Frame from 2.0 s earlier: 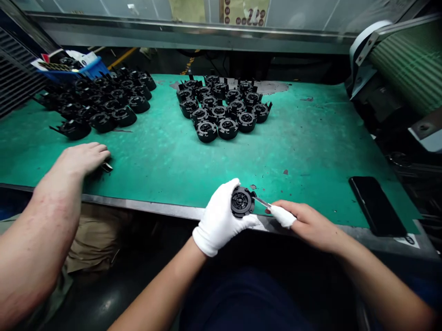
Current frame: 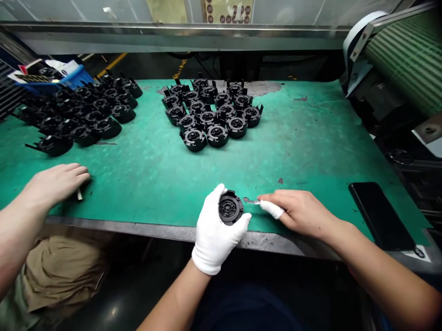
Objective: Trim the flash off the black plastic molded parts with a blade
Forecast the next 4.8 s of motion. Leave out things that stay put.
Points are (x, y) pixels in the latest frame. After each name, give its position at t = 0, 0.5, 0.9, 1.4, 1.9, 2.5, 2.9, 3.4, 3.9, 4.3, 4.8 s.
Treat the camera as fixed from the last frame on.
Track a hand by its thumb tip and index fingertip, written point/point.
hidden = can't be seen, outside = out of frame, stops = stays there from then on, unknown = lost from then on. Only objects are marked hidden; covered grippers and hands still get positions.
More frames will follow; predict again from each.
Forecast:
black round plastic molded part: (230, 208) (229, 205) (247, 261) (248, 245) (249, 243) (274, 283) (244, 264) (231, 252) stops
metal trimming blade: (256, 202) (274, 184) (274, 269) (259, 252) (257, 251) (285, 256) (254, 240) (246, 259) (243, 249) stops
left hand: (245, 215)/(221, 188) (242, 210)/(219, 184) (241, 255)/(241, 228) (253, 253)/(246, 237) (250, 252)/(247, 236) outside/(258, 262) (259, 303)/(226, 221) (239, 255)/(232, 234) (237, 256)/(236, 247) (237, 255)/(238, 249) (237, 256)/(238, 252)
right hand: (268, 204)/(257, 199) (275, 201)/(266, 186) (253, 273)/(245, 242) (268, 260)/(261, 277) (264, 255)/(266, 276) (266, 268)/(260, 268) (240, 272)/(243, 280) (255, 267)/(238, 265) (248, 263)/(235, 262) (247, 262)/(237, 267) (247, 258)/(243, 274)

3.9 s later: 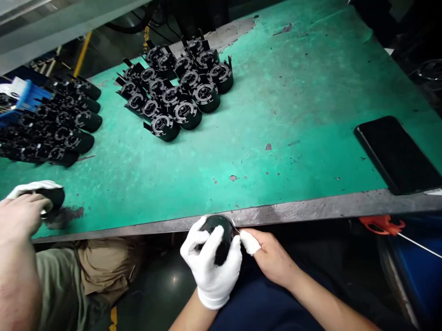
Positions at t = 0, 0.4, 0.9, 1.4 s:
left hand: (230, 237)/(222, 233) (230, 236)/(224, 234) (230, 238)/(225, 236) (232, 242)/(229, 244)
right hand: (242, 241)/(230, 242) (242, 240)/(234, 246) (242, 236)/(241, 250) (241, 235)/(241, 249)

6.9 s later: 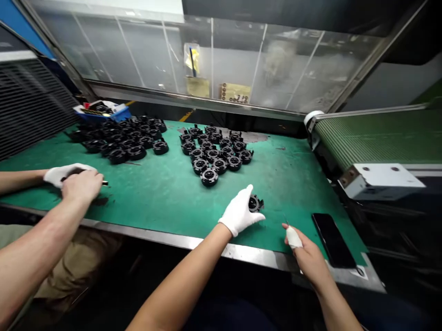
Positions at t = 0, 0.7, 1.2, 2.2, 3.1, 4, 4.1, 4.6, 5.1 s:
black round plastic molded part: (255, 204) (249, 229) (230, 217) (227, 222) (222, 222) (216, 227) (216, 227) (219, 225) (219, 224)
metal trimming blade: (286, 224) (263, 237) (278, 220) (269, 207) (237, 218) (243, 220) (238, 228) (233, 230) (233, 228)
left hand: (263, 219)/(250, 186) (254, 241)/(250, 209) (220, 221)/(226, 200) (235, 233)/(227, 203) (235, 231)/(217, 205) (216, 241)/(213, 207) (223, 243)/(211, 204) (233, 237)/(220, 209) (233, 237)/(221, 209)
right hand: (290, 235)/(284, 226) (276, 245)/(266, 235) (288, 229)/(281, 221) (278, 217)/(271, 209) (247, 217)/(242, 215) (259, 230)/(246, 222) (254, 235)/(241, 227) (249, 238)/(239, 228) (251, 240)/(240, 229)

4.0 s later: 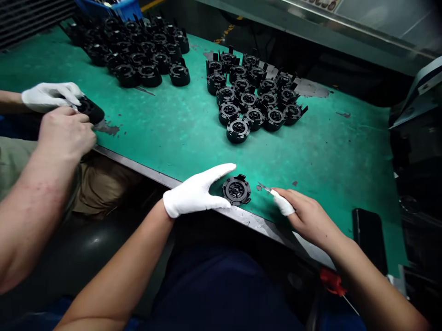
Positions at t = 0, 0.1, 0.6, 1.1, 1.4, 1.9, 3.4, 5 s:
black round plastic molded part: (236, 190) (236, 190) (239, 188) (240, 187) (239, 187) (240, 189) (247, 189) hidden
metal trimming blade: (267, 189) (259, 196) (251, 196) (251, 194) (248, 195) (262, 195) (252, 194) hidden
left hand: (233, 205)/(236, 165) (242, 211)/(234, 162) (254, 205)/(244, 170) (254, 206)/(245, 170) (252, 206)/(242, 169) (253, 210)/(248, 170) (261, 209)/(246, 168) unknown
right hand: (285, 206)/(270, 192) (277, 210)/(262, 196) (270, 210)/(258, 196) (272, 213)/(259, 197) (273, 217)/(257, 199) (273, 214)/(264, 199) (275, 206)/(262, 195) unknown

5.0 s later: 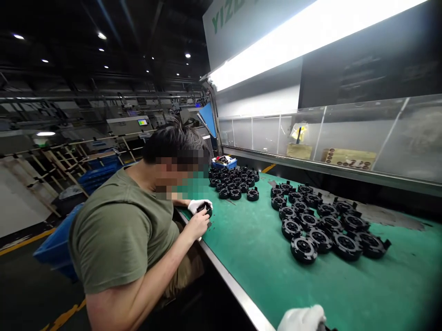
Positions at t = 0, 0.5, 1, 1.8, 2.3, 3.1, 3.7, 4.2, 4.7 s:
black round plastic molded part: hidden hidden (340, 328) outside outside outside outside outside outside

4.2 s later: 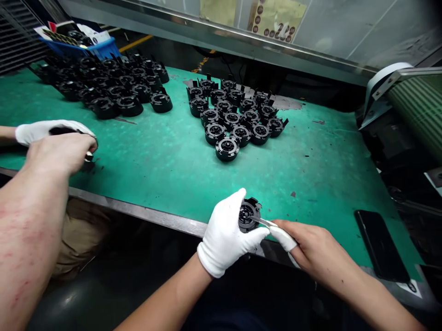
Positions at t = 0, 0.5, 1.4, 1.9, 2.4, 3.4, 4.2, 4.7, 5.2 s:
black round plastic molded part: (249, 215) (246, 213) (256, 220) (257, 220) (253, 225) (251, 217) (249, 217) (251, 216) (252, 214)
metal trimming blade: (265, 222) (261, 219) (271, 216) (271, 229) (267, 211) (272, 228) (261, 222) (260, 217) (260, 215)
left hand: (268, 234)/(244, 192) (267, 235)/(240, 194) (276, 241)/(249, 197) (278, 244)/(253, 199) (268, 249)/(242, 207) (269, 241)/(247, 197) (271, 234)/(250, 204) (270, 231)/(249, 199) (270, 228)/(251, 200)
right hand: (287, 239)/(269, 225) (282, 243)/(264, 232) (295, 235)/(275, 219) (295, 251)/(275, 231) (273, 231)/(262, 211) (292, 249)/(270, 233) (282, 236)/(267, 222) (281, 230)/(271, 217) (281, 227)/(269, 215)

